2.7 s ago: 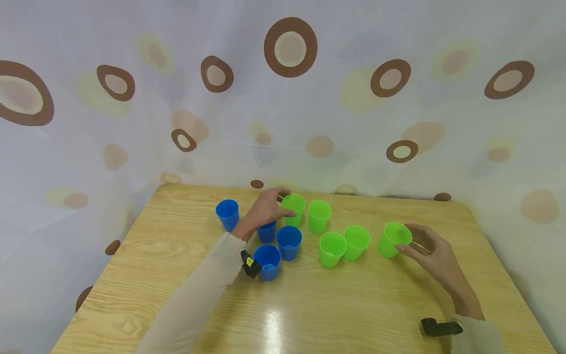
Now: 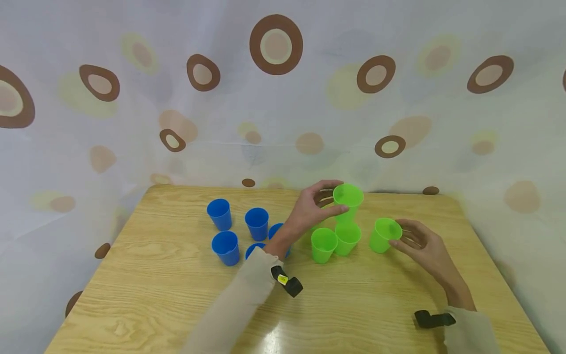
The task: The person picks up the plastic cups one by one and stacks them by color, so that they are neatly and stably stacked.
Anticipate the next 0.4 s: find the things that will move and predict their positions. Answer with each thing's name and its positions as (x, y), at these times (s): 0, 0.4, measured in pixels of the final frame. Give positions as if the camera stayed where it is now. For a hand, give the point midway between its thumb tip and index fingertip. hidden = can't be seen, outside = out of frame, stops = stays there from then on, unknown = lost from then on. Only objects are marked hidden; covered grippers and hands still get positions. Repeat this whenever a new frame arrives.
green plastic cup: (347, 202) (361, 205)
left hand: (347, 195) (362, 198)

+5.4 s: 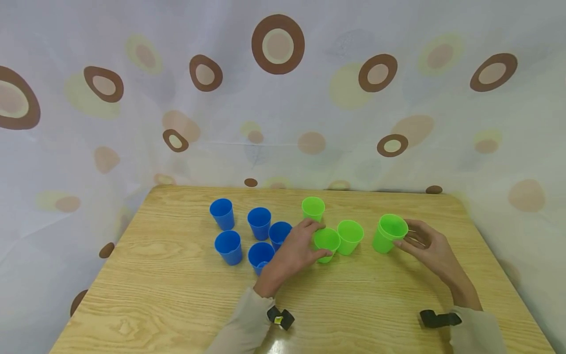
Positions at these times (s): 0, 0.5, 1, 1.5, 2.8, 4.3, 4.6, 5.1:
green plastic cup: (326, 244) (329, 242) (331, 236) (332, 234) (361, 209) (395, 205) (396, 209) (394, 216)
left hand: (333, 237) (336, 234) (337, 228) (337, 229) (363, 201) (394, 198) (396, 202) (396, 209)

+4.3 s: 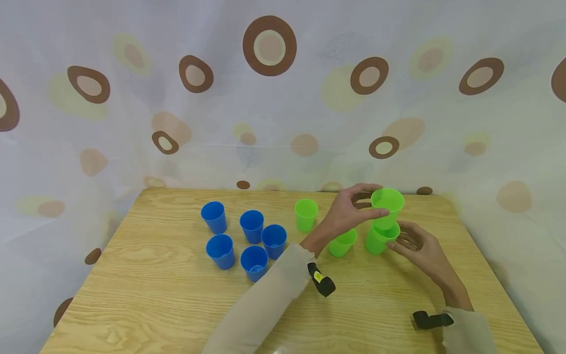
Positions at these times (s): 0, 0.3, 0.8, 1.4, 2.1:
green plastic cup: (386, 206) (388, 211) (386, 217) (386, 228) (386, 227)
left hand: (386, 199) (388, 204) (387, 210) (387, 216) (370, 215)

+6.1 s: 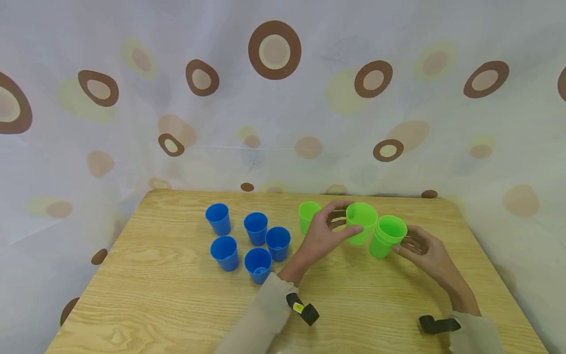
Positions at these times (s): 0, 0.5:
green plastic cup: (361, 221) (369, 211)
left hand: (361, 213) (369, 203)

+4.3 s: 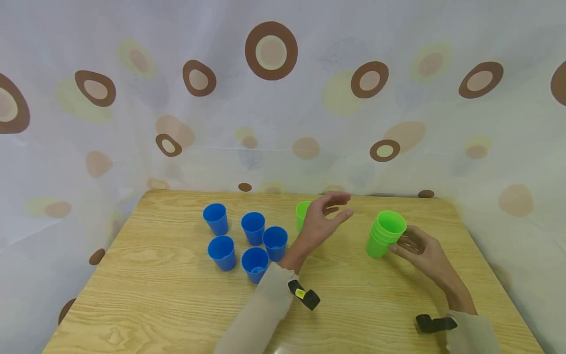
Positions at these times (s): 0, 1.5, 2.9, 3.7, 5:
green plastic cup: (302, 213) (309, 216) (320, 214) (330, 216) (354, 213)
left hand: (354, 203) (316, 207) (325, 207) (334, 208) (357, 207)

